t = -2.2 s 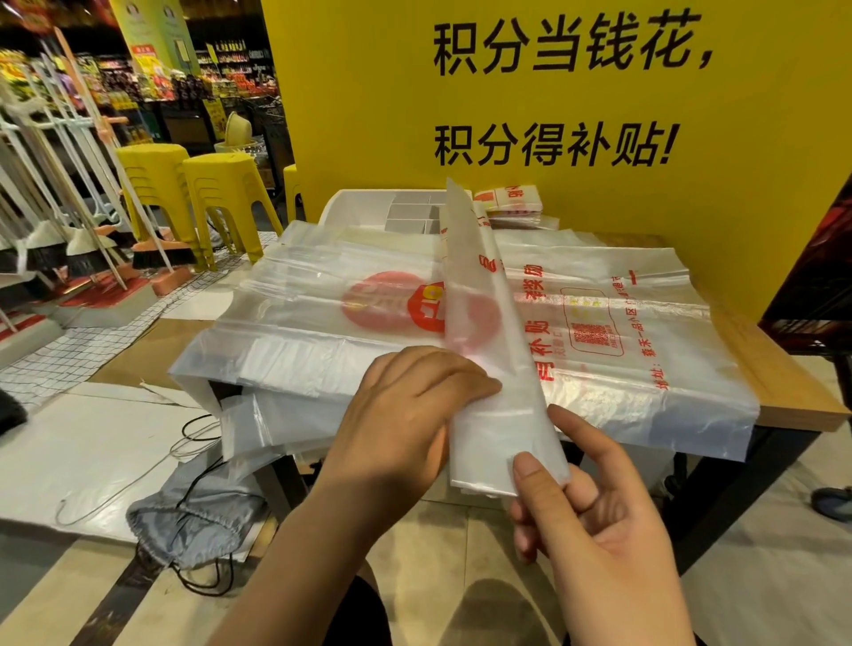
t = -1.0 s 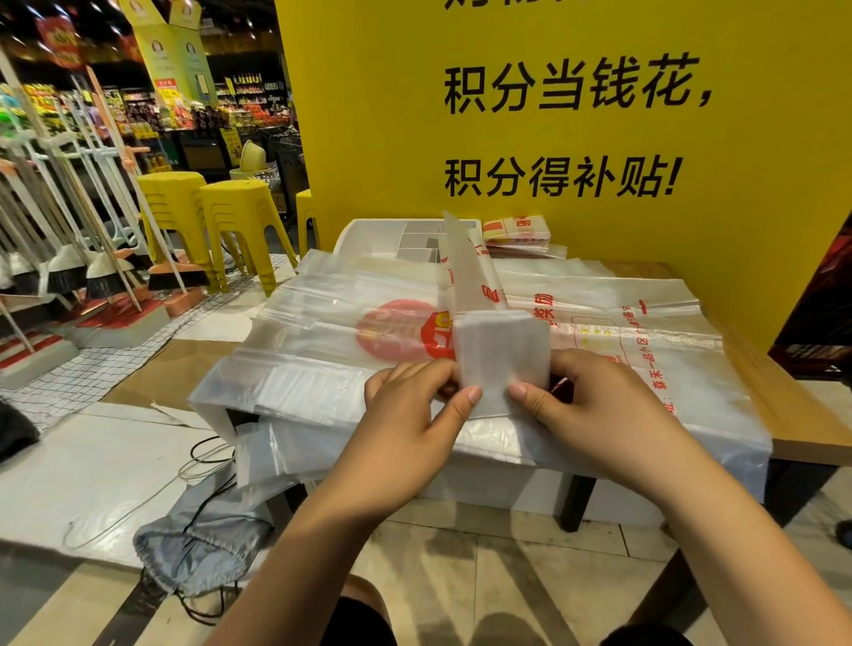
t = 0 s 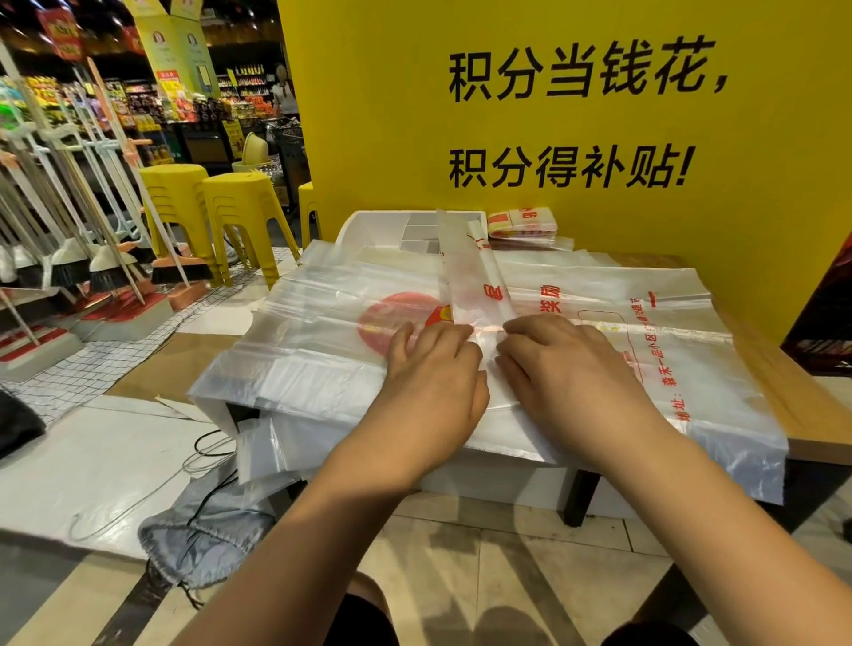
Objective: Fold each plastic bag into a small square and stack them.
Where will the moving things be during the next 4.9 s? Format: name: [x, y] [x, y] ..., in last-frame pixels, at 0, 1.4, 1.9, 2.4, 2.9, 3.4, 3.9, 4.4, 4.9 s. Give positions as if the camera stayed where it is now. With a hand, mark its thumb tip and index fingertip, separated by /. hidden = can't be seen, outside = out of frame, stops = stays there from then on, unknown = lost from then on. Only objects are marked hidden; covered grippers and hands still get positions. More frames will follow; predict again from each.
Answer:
translucent plastic bag with red print: [482, 317] [491, 308] [497, 340] [483, 332] [477, 328] [483, 337] [484, 333] [495, 315] [521, 384]
left hand: [478, 373]/[470, 369] [472, 363]/[488, 344] [466, 375]/[462, 387] [461, 352]/[444, 377] [472, 355]/[471, 325] [480, 378]/[480, 335] [484, 395]/[480, 338] [487, 393]/[470, 321] [483, 391]/[529, 328]
right hand: [505, 364]/[508, 358] [509, 374]/[497, 337] [510, 384]/[504, 383] [493, 335]/[514, 330] [505, 338]/[500, 300] [516, 378]/[498, 324] [514, 384]/[497, 321] [528, 355]/[505, 331] [536, 421]/[521, 384]

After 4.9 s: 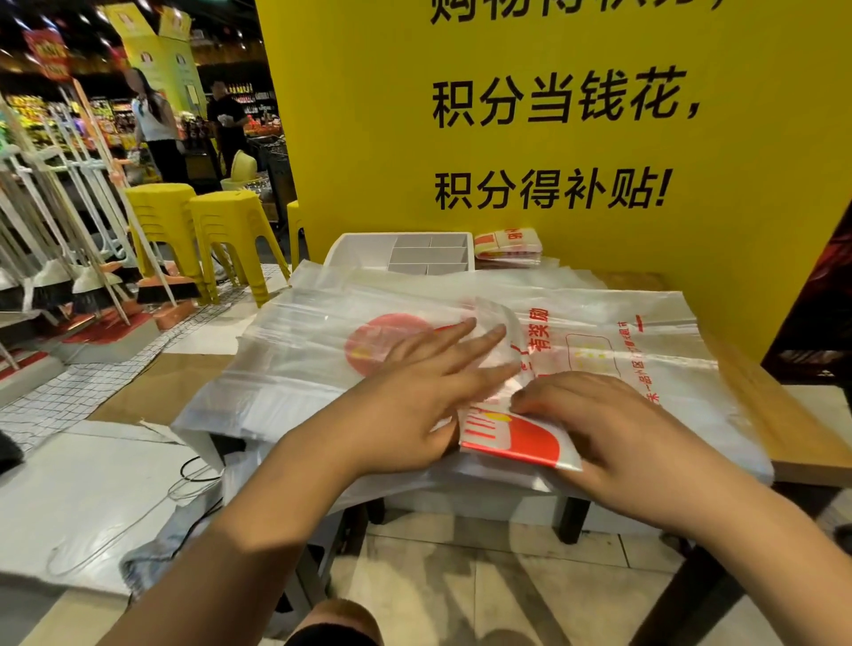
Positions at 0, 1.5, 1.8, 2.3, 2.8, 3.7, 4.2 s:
translucent plastic bag with red print: [509, 413] [490, 346] [490, 356] [486, 360] [491, 367] [504, 373] [483, 381]
left hand: [472, 419]/[516, 355] [475, 361]/[473, 333] [473, 358]/[469, 333] [483, 369]/[476, 338] [478, 390]/[476, 341] [487, 369]/[492, 361] [458, 384]/[464, 350]
right hand: [524, 452]/[509, 412] [508, 350]/[520, 354] [518, 350]/[521, 339] [499, 363]/[486, 322] [513, 388]/[491, 340] [515, 363]/[516, 359] [517, 397]/[491, 352]

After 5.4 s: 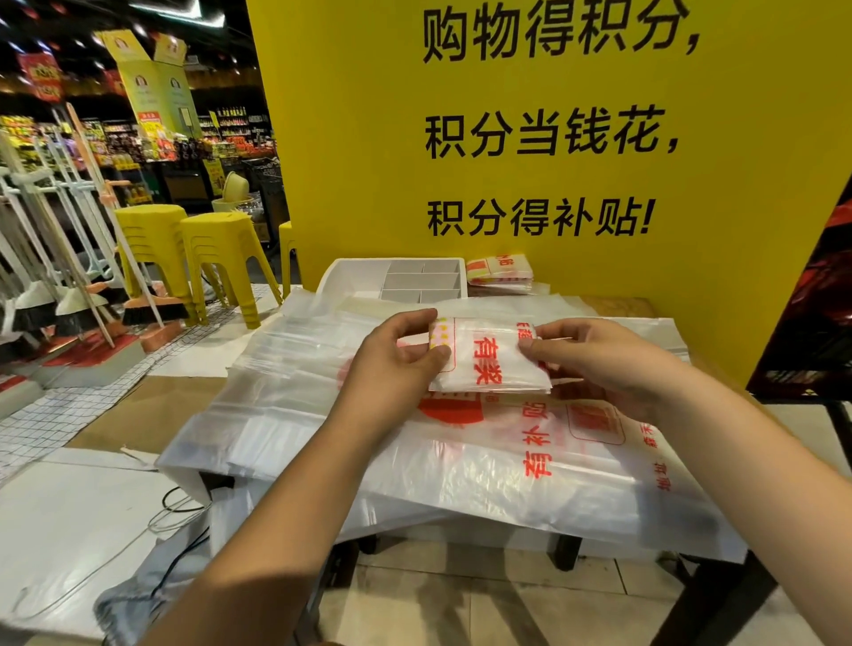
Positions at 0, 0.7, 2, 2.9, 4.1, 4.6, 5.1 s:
translucent plastic bag with red print: [489, 357] [503, 260] stops
translucent plastic bag with red print: [503, 413] [503, 413] [503, 413] [488, 400] [470, 397] [461, 392] [456, 388]
left hand: [445, 344]/[435, 307] [478, 416]/[469, 399] [478, 405]/[470, 376] [398, 459]/[412, 434] [383, 441]/[396, 430] [334, 422]/[343, 416] [339, 393]/[335, 341]
right hand: [514, 349]/[519, 342] [523, 251]/[543, 247] [507, 317]/[491, 289] [526, 491]/[515, 433] [506, 437]/[481, 410] [581, 439]/[568, 428] [467, 315]/[460, 314]

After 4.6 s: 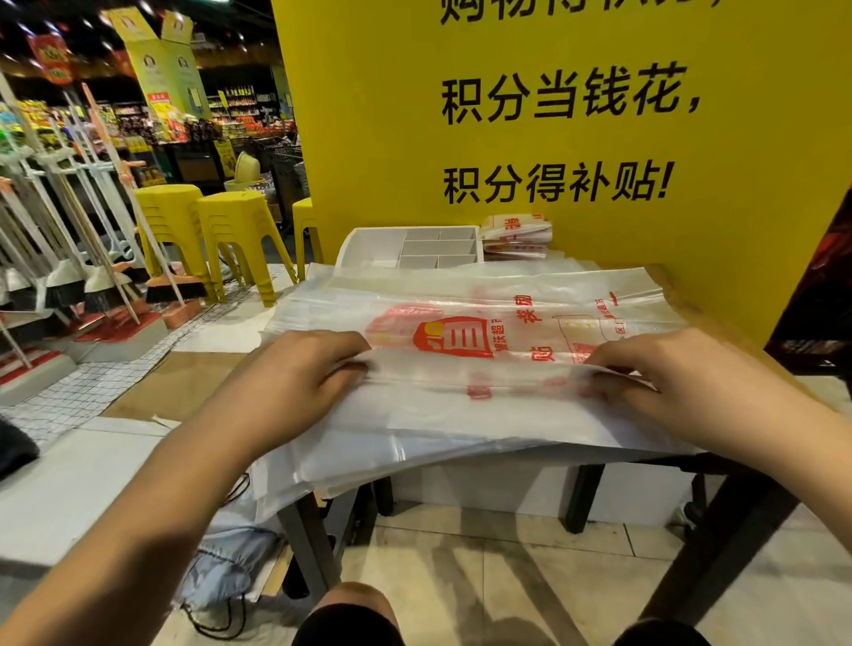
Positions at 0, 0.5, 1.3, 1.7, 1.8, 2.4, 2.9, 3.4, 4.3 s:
translucent plastic bag with red print: [479, 346] [473, 340] [545, 182] [480, 344] [482, 344] [488, 346] [487, 337] [486, 345] [495, 346]
left hand: [362, 368]/[370, 364] [368, 336]/[365, 287] [405, 325]/[424, 297] [373, 392]/[390, 373] [425, 400]/[435, 385] [428, 364]/[431, 356] [434, 352]/[433, 334] [422, 358]/[425, 342] [450, 363]/[457, 343]
right hand: [594, 384]/[582, 376] [488, 264]/[480, 266] [633, 236]/[633, 227] [606, 362]/[557, 384] [613, 362]/[556, 388] [588, 419]/[588, 369] [580, 362]/[591, 359] [660, 392]/[659, 374] [561, 416]/[544, 375]

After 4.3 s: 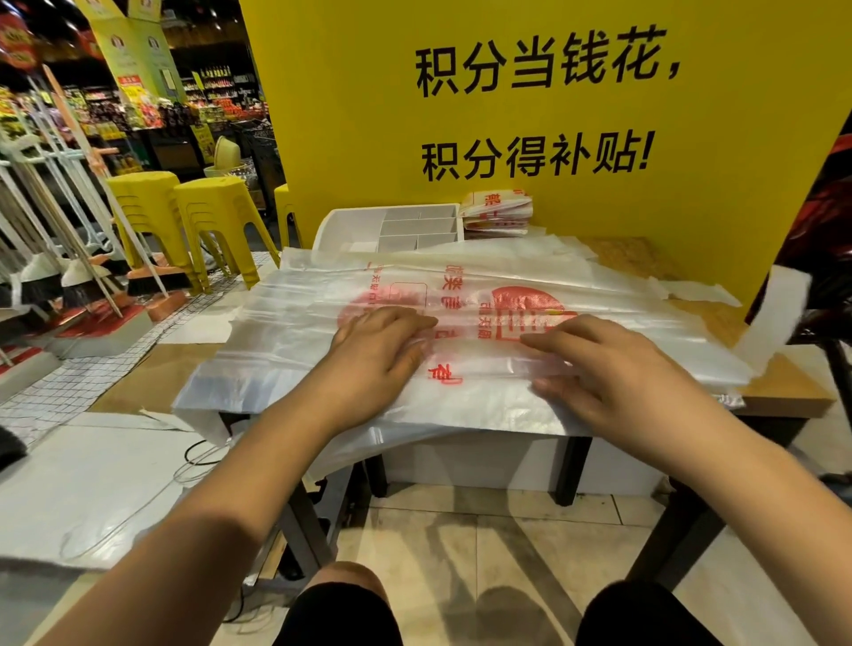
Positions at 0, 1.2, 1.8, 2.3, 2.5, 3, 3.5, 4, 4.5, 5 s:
translucent plastic bag with red print: [473, 322] [472, 316] [472, 316] [458, 325] [458, 319] [455, 309] [451, 318] [461, 317] stops
left hand: [427, 341]/[436, 321] [438, 373]/[453, 333] [439, 375]/[440, 338] [399, 361]/[413, 352] [395, 339]/[402, 338] [390, 319]/[393, 294] [441, 356]/[443, 319] [408, 350]/[396, 315] [406, 340]/[399, 307] [413, 340]/[405, 316]
right hand: [538, 390]/[521, 349] [530, 371]/[515, 326] [579, 347]/[594, 292] [543, 359]/[537, 354] [544, 333]/[557, 336] [530, 315]/[536, 298] [478, 350]/[460, 320] [565, 341]/[553, 310] [561, 341]/[559, 308] [548, 347]/[560, 312]

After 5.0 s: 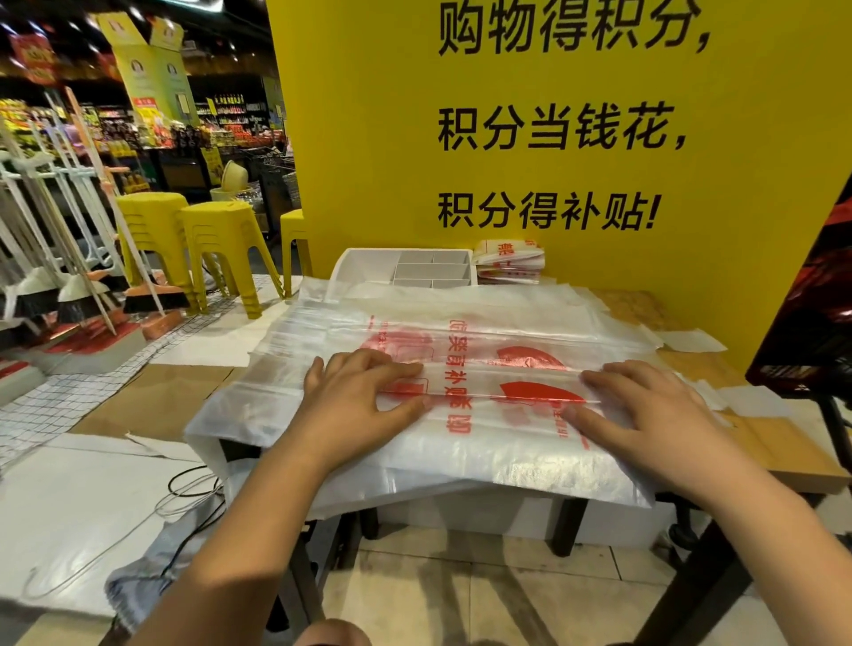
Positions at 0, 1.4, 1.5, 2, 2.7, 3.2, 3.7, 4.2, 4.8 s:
left hand: [433, 394]/[421, 364] [443, 386]/[455, 360] [456, 398]/[465, 367] [421, 402]/[411, 361] [419, 387]/[434, 368] [404, 358]/[399, 371] [407, 356]/[416, 342] [448, 389]/[459, 360] [432, 406]/[426, 358]
right hand: [568, 408]/[575, 369] [519, 383]/[498, 362] [495, 386]/[478, 366] [590, 396]/[577, 362] [563, 406]/[548, 377] [620, 364]/[658, 381] [562, 358]/[566, 318] [497, 396]/[480, 365] [604, 392]/[597, 358]

